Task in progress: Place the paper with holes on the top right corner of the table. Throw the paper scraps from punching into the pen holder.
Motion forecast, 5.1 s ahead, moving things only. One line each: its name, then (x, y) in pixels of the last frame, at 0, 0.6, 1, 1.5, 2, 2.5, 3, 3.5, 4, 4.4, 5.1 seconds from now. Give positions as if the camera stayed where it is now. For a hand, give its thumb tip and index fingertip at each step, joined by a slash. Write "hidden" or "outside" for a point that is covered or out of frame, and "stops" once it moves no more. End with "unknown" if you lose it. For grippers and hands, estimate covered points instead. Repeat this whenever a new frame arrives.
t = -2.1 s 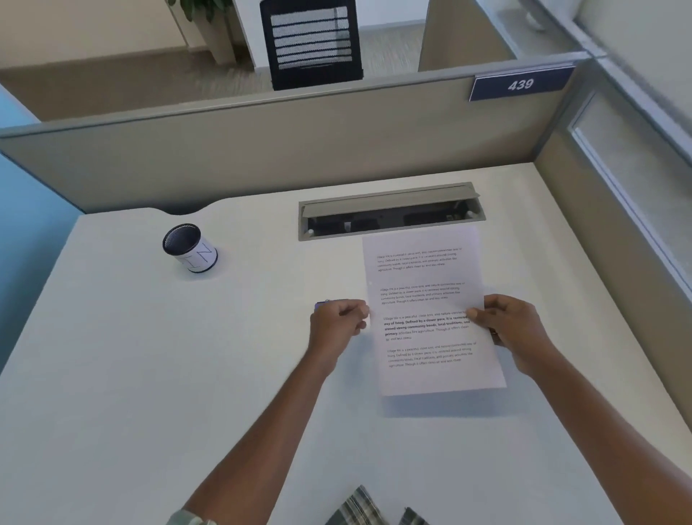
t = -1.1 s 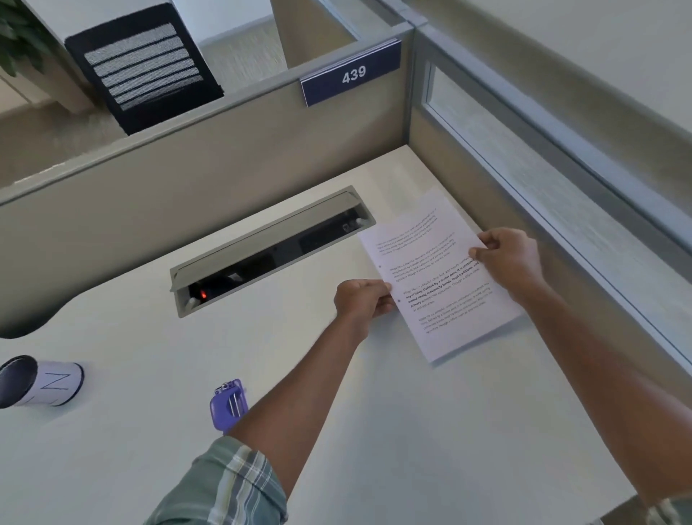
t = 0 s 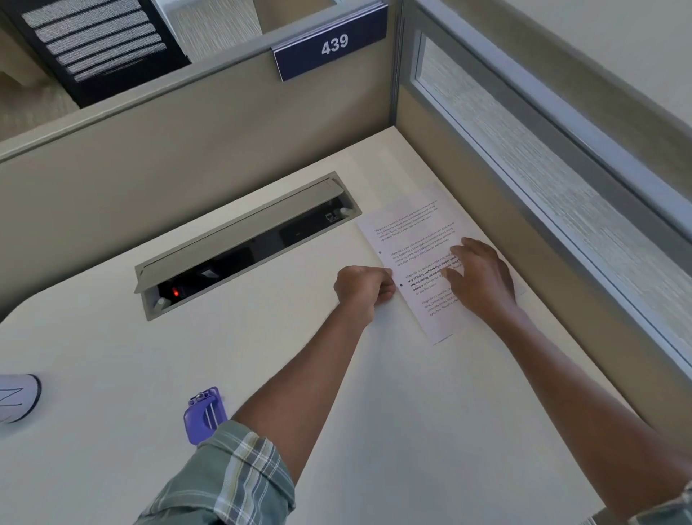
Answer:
purple hole puncher: (204, 417) (204, 417) (204, 417) (212, 421) (217, 417) (160, 429) (62, 495) (47, 506) (19, 517) outside outside
left hand: (388, 277)/(387, 279) (274, 367)/(280, 372) (175, 430)/(169, 432) (189, 432)/(190, 433) (192, 430)/(196, 426) (123, 451)/(123, 448) outside/(13, 520) outside outside (151, 471)/(159, 460) (208, 452)/(207, 439)
right hand: (450, 271)/(459, 252) (369, 309)/(370, 286) (247, 406)/(246, 392) (233, 421)/(219, 426) (236, 420)/(231, 427) (172, 437)/(161, 448) (68, 509)/(75, 510) outside (54, 516)/(52, 501) (179, 417)/(174, 416) (225, 390)/(210, 395)

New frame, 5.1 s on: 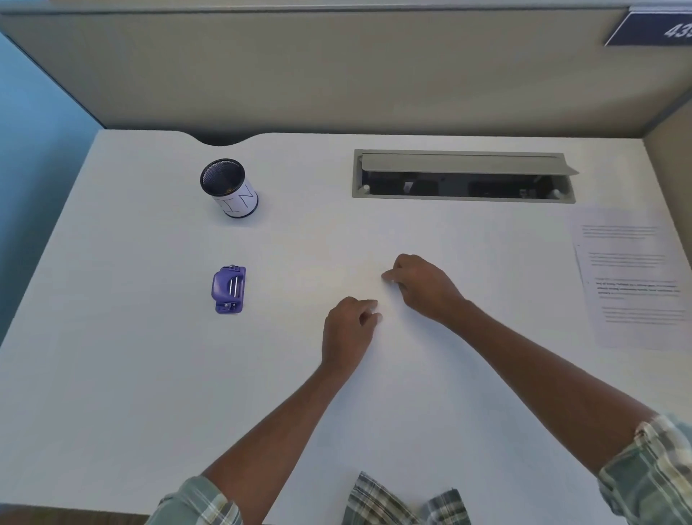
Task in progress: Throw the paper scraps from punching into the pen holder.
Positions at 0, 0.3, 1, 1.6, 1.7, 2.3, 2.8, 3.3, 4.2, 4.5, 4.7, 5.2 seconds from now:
tiny white paper scraps: hidden hidden (384, 301) (385, 311) (384, 313) (380, 315) hidden hidden hidden (220, 180) hidden hidden
left hand: (375, 317)/(376, 309) (378, 314)/(375, 306) (372, 312)/(372, 306) (372, 311)/(372, 305) (372, 311)/(372, 305) (373, 311)/(371, 305) (370, 313)/(370, 306) (346, 296)/(349, 288) (220, 235)/(212, 226) (219, 236)/(212, 227) (221, 245)/(213, 237) (233, 283)/(224, 265)
right hand: (408, 281)/(388, 279) (412, 288)/(394, 283) (412, 306)/(391, 298) (400, 312)/(390, 308) (397, 313)/(389, 312) (392, 310)/(397, 324) (391, 306)/(391, 313) (381, 285)/(393, 292) (229, 172)/(237, 174) (233, 172)/(243, 174) (237, 168)/(247, 172) (248, 170)/(246, 181)

